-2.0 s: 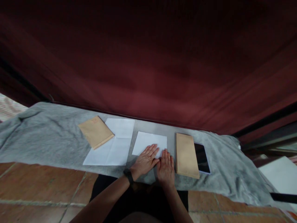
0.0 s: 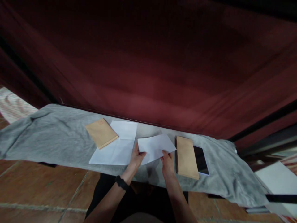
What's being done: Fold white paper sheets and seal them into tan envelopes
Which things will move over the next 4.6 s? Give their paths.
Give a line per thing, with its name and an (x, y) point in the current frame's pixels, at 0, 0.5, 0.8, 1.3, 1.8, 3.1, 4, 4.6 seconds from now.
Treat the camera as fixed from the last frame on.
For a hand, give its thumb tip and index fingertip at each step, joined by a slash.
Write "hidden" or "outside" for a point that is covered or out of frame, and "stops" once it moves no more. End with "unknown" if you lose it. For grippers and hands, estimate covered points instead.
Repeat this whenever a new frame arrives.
left hand: (146, 153)/(143, 142) (142, 149)/(145, 140) (151, 152)/(153, 144) (150, 145)/(149, 138) (150, 157)/(150, 148) (150, 160)/(150, 149) (140, 160)/(149, 154) (152, 147)/(152, 141)
right hand: (165, 150)/(163, 146) (165, 158)/(166, 151) (153, 147)/(152, 141) (156, 146)/(158, 139) (156, 146)/(159, 139) (158, 150)/(162, 143) (160, 152)/(163, 145) (155, 155)/(154, 147)

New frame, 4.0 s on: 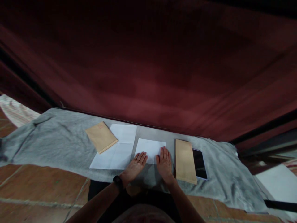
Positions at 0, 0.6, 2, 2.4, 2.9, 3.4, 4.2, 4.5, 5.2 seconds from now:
left hand: (139, 164)/(148, 158) (150, 151)/(151, 144) (149, 163)/(152, 155) (146, 168)/(147, 157) (143, 170)/(142, 158) (148, 166)/(150, 156) (153, 165)/(156, 156) (152, 177)/(157, 164) (152, 180)/(156, 168)
right hand: (159, 156)/(162, 149) (153, 159)/(153, 151) (157, 153)/(159, 146) (154, 163)/(158, 154) (158, 168)/(163, 158) (153, 171)/(155, 160) (157, 162)/(154, 155) (153, 152)/(151, 145) (142, 159)/(137, 155)

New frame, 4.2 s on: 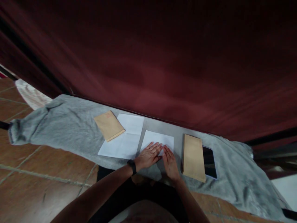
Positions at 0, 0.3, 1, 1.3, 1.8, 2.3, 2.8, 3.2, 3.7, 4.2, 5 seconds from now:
left hand: (160, 159)/(163, 149) (158, 170)/(163, 158) (158, 173)/(162, 162) (158, 173)/(163, 160) (156, 163)/(160, 153) (161, 147)/(161, 139) (154, 147)/(153, 137) (156, 151)/(158, 143) (158, 155)/(158, 143) (160, 153)/(161, 144) (158, 149)/(156, 139)
right hand: (163, 156)/(161, 148) (160, 145)/(158, 139) (148, 151)/(144, 147) (149, 140)/(147, 135) (162, 163)/(161, 153) (162, 166)/(161, 155) (162, 160)/(162, 151) (162, 145)/(162, 138) (164, 145)/(168, 138) (161, 164)/(163, 154) (161, 165)/(165, 154)

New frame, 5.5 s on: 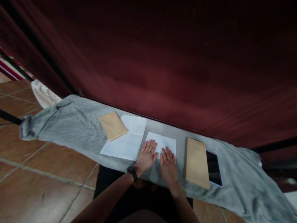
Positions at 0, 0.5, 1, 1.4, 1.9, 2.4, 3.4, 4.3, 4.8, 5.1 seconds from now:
folded white paper sheet: (160, 147) (160, 147) (160, 147) (160, 146) (165, 139) (166, 144) (161, 148) stops
left hand: (157, 154)/(158, 144) (160, 164)/(162, 153) (159, 163)/(162, 153) (151, 149)/(148, 138) (159, 141)/(159, 138) (156, 149)/(154, 139) (160, 150)/(161, 141) (159, 146)/(156, 137) (157, 148)/(155, 139) (154, 155)/(157, 146)
right hand: (162, 157)/(162, 149) (167, 148)/(169, 140) (164, 158)/(165, 149) (163, 162)/(167, 152) (162, 153)/(164, 143) (175, 153)/(174, 153) (164, 147)/(165, 141) (165, 147)/(170, 140) (169, 153)/(175, 145) (170, 157)/(175, 148)

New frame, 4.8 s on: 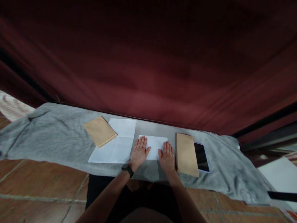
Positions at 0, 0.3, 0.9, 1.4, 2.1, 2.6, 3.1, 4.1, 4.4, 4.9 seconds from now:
left hand: (149, 148)/(146, 139) (146, 155)/(148, 146) (158, 156)/(161, 149) (163, 149)/(165, 142) (155, 168)/(160, 159) (150, 177)/(152, 165) (150, 177)/(154, 162) (153, 168)/(154, 154) stops
right hand: (160, 151)/(165, 143) (161, 154)/(165, 146) (158, 170)/(158, 160) (158, 171)/(158, 160) (162, 166)/(159, 158) (142, 155)/(138, 150) (145, 143)/(144, 136) (161, 150)/(165, 142) (161, 155)/(167, 146) (156, 159)/(160, 150)

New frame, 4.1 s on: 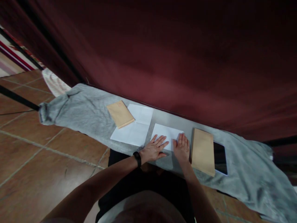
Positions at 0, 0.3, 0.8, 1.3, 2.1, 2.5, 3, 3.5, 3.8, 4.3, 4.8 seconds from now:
folded white paper sheet: (167, 138) (167, 138) (167, 138) (167, 138) (166, 138) (167, 137) (167, 138) (172, 133) (169, 138) (167, 139) (167, 141)
left hand: (166, 156)/(168, 143) (166, 157)/(168, 144) (166, 156)/(168, 144) (165, 142)/(165, 131) (161, 128)/(162, 129) (161, 130)/(158, 131) (160, 133)/(157, 132) (159, 131)/(159, 127) (159, 140)/(156, 131) (158, 143)/(157, 138) (152, 151)/(160, 147)
right hand: (175, 141)/(181, 134) (175, 146)/(183, 139) (170, 149)/(175, 140) (171, 149)/(179, 141) (173, 149)/(178, 141) (181, 148)/(188, 141) (179, 147)/(177, 138) (182, 137)/(177, 138) (180, 142)/(180, 137) (177, 160)/(171, 149) (176, 162)/(169, 152)

